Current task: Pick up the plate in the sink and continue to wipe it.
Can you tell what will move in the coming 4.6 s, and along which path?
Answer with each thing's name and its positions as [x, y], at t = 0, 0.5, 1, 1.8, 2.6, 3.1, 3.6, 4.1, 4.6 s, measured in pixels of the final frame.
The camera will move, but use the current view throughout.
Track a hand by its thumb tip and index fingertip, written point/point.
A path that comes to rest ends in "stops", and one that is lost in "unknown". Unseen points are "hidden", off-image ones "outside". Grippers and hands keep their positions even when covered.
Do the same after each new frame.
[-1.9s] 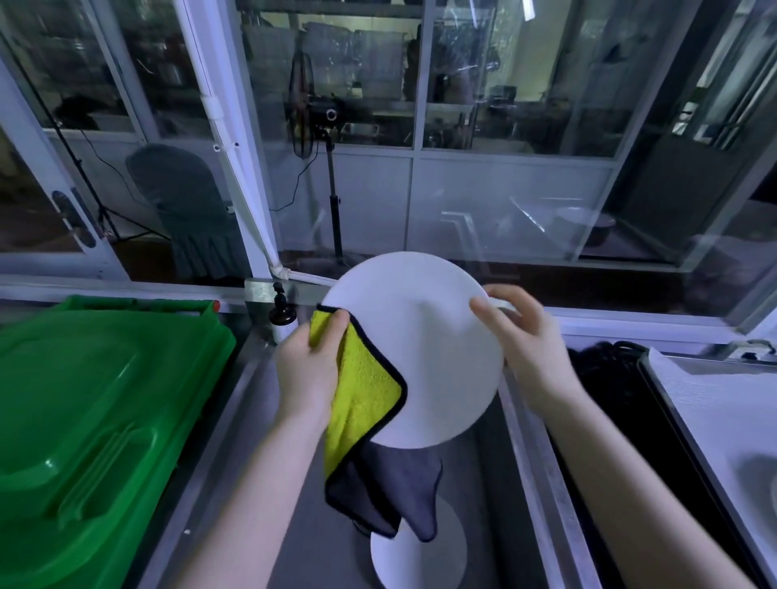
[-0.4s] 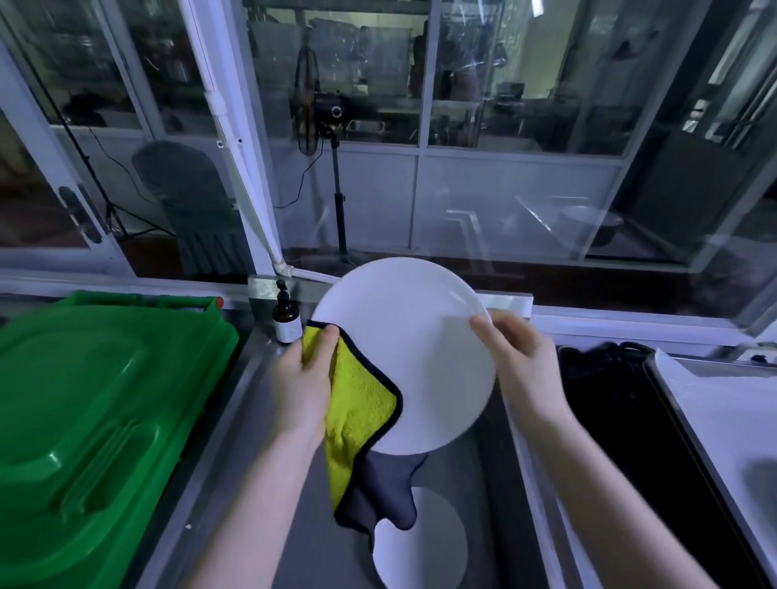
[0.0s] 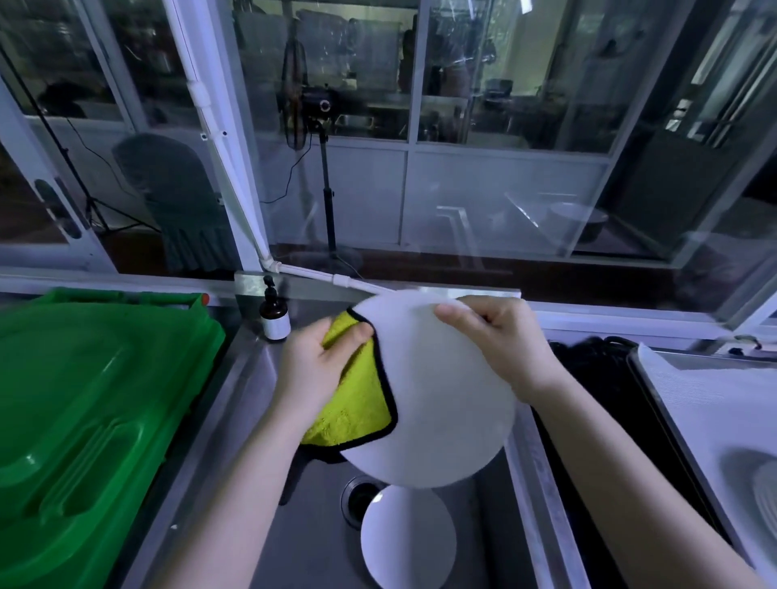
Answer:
white plate: [422, 389] [377, 330] [379, 313] [411, 334] [386, 378] [394, 367] [398, 371] [429, 352] [477, 355]
yellow and grey cloth: [352, 391] [357, 430] [348, 385] [360, 364] [348, 390] [356, 390] [358, 411] [377, 424] [437, 398]
left hand: [368, 318]/[357, 342] [307, 314]/[317, 337] [336, 281]/[367, 291] [425, 342]/[424, 280] [393, 334]/[394, 286] [415, 378]/[419, 316] [431, 408]/[407, 329] [428, 393]/[421, 329] [459, 360]/[443, 301]
right hand: [438, 303]/[484, 336] [408, 396]/[408, 328] [397, 359]/[377, 362] [453, 313]/[423, 317] [417, 351]/[396, 360] [429, 342]/[403, 348] [429, 346]/[408, 357] [469, 336]/[443, 336] [524, 349]/[489, 347]

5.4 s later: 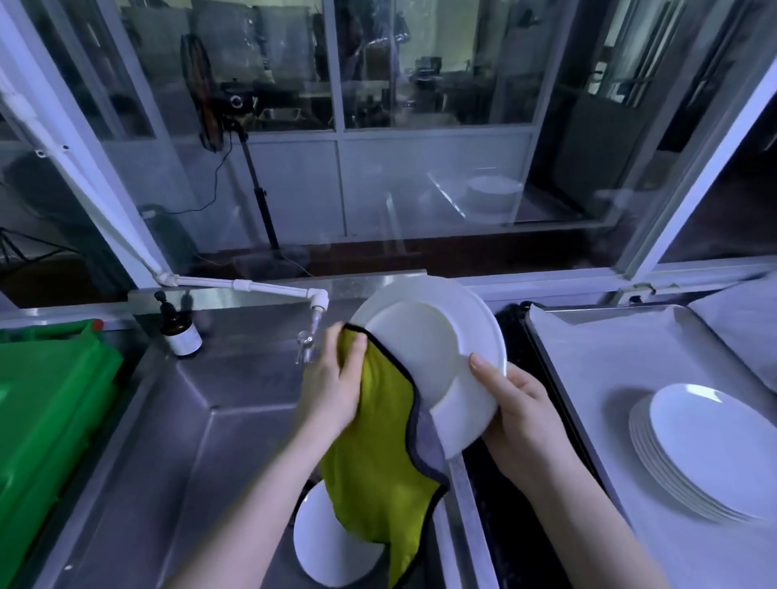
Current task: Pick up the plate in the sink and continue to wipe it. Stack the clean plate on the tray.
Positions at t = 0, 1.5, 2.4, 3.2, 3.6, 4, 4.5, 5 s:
white plate: [425, 364] [676, 430] [722, 453] [713, 443] stops
yellow and grey cloth: [382, 449] [599, 518] [672, 520] [661, 514] [580, 471] [400, 474] [289, 537] [289, 541]
left hand: [359, 331]/[351, 323] [631, 429]/[635, 422] [691, 455]/[673, 412] [669, 437]/[669, 426] [571, 418]/[553, 376] [364, 426]/[337, 411] [299, 512]/[293, 503] [303, 522]/[297, 525]
right hand: [473, 353]/[446, 359] outside outside outside [585, 521]/[569, 449] [409, 443]/[399, 445] [327, 478]/[324, 477] [370, 516]/[380, 509]

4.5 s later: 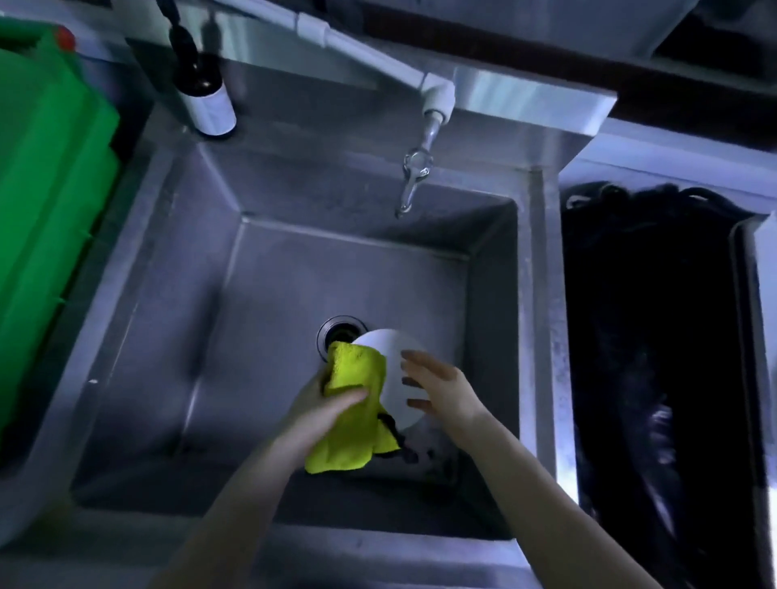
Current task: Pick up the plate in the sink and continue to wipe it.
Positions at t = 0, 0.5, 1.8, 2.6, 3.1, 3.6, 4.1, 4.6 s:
yellow and grey cloth: [352, 410] [338, 393] [303, 343] [383, 326] [375, 279] [410, 306] [465, 370] [472, 359]
white plate: [388, 379] [386, 380] [397, 327] [436, 314] [444, 325] [431, 336] [451, 334] [481, 327]
left hand: [367, 391]/[355, 372] [356, 381]/[344, 376] [315, 345]/[296, 339] [417, 314]/[420, 260] [421, 236]/[434, 161] [454, 265]/[484, 183] [522, 362]/[578, 283] [494, 402]/[557, 318]
right hand: [407, 364]/[399, 357] [419, 383]/[427, 375] [429, 344]/[426, 307] [488, 351]/[485, 302] [515, 364]/[510, 303] [513, 372]/[505, 316] [535, 390]/[527, 324] [555, 387]/[554, 330]

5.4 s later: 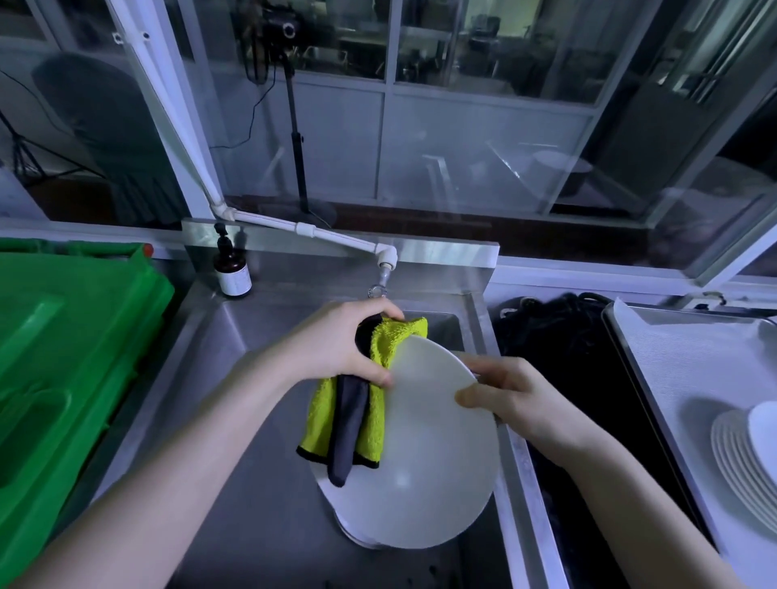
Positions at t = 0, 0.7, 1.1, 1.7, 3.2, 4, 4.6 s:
yellow and grey cloth: [354, 395] [373, 397] [374, 384] [367, 397] [355, 423] [356, 407] [358, 413]
white plate: [407, 442] [425, 422] [422, 400] [414, 429] [408, 456] [397, 440] [395, 461]
left hand: [393, 388]/[404, 321] [386, 385]/[382, 345] [370, 360]/[356, 343] [387, 378]/[373, 344] [378, 407]/[371, 375] [375, 385]/[363, 352] [385, 394]/[380, 355]
right hand: [461, 396]/[427, 356] [432, 345]/[420, 339] [456, 328]/[442, 320] [423, 349]/[411, 342] [405, 375]/[436, 392] [401, 361]/[441, 379] [398, 375]/[448, 391]

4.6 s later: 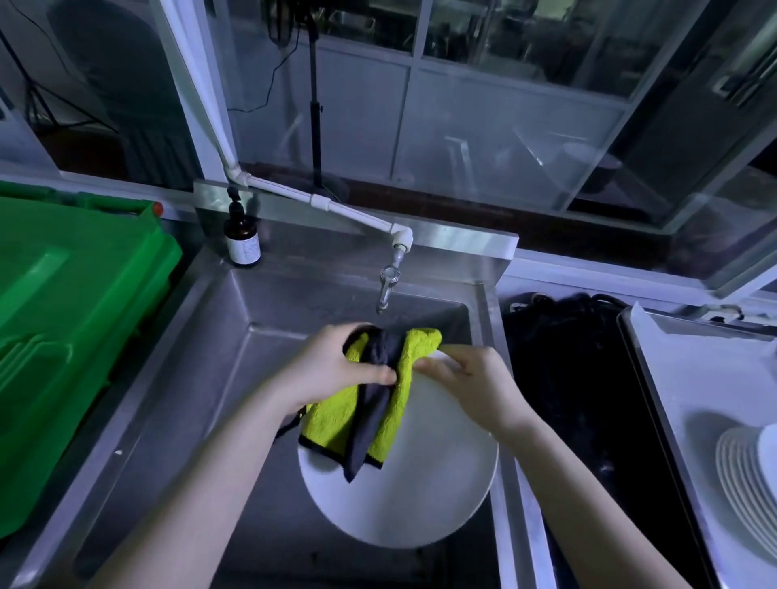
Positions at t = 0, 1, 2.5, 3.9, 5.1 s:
yellow and grey cloth: [364, 395] [354, 384] [366, 389] [350, 394] [270, 326]
white plate: [398, 447] [405, 400] [411, 419] [398, 424] [414, 376]
left hand: [393, 379]/[392, 338] [365, 350]/[354, 338] [373, 359]/[368, 345] [353, 364]/[351, 348] [257, 310]/[249, 294]
right hand: [409, 361]/[459, 381] [438, 329]/[470, 365] [440, 338]/[466, 371] [416, 344]/[434, 368] [426, 391]/[432, 399]

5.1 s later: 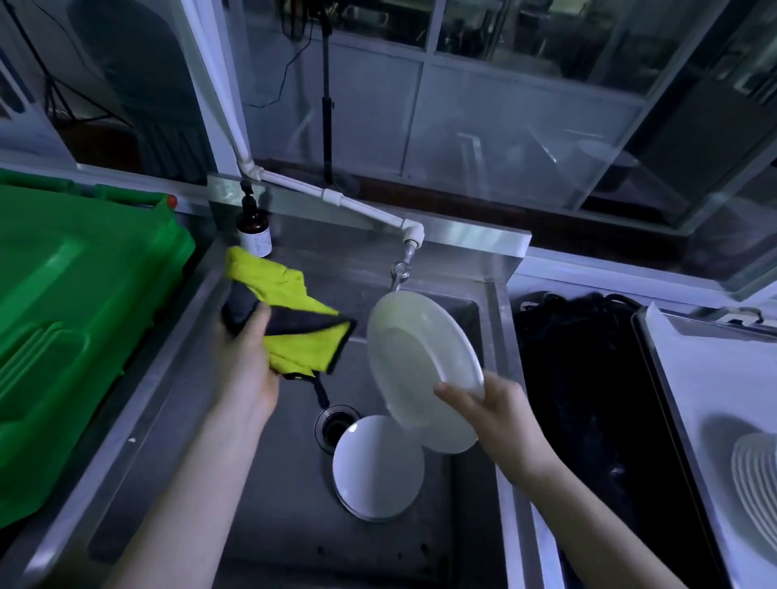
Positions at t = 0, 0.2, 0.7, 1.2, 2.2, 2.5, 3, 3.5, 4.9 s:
yellow and grey cloth: [282, 318] [379, 301] [381, 288] [377, 302] [419, 358] [404, 346] [399, 331] [404, 360] [404, 404]
white plate: [425, 372] [399, 380] [410, 372] [416, 378] [433, 324] [438, 331] [416, 359] [426, 342] [514, 372]
left hand: [269, 302]/[262, 286] [385, 332]/[373, 284] [375, 306]/[370, 265] [365, 313]/[371, 280] [428, 384]/[437, 352] [394, 379]/[404, 344] [391, 347]/[406, 318] [395, 375]/[416, 346] [399, 384]/[415, 361]
right hand: [437, 386]/[442, 394] [408, 375]/[413, 385] [417, 368]/[424, 381] [438, 372]/[433, 374] [468, 330]/[449, 327] [476, 327]/[458, 324] [447, 356]/[432, 352] [459, 337]/[442, 336] [558, 373]/[540, 365]

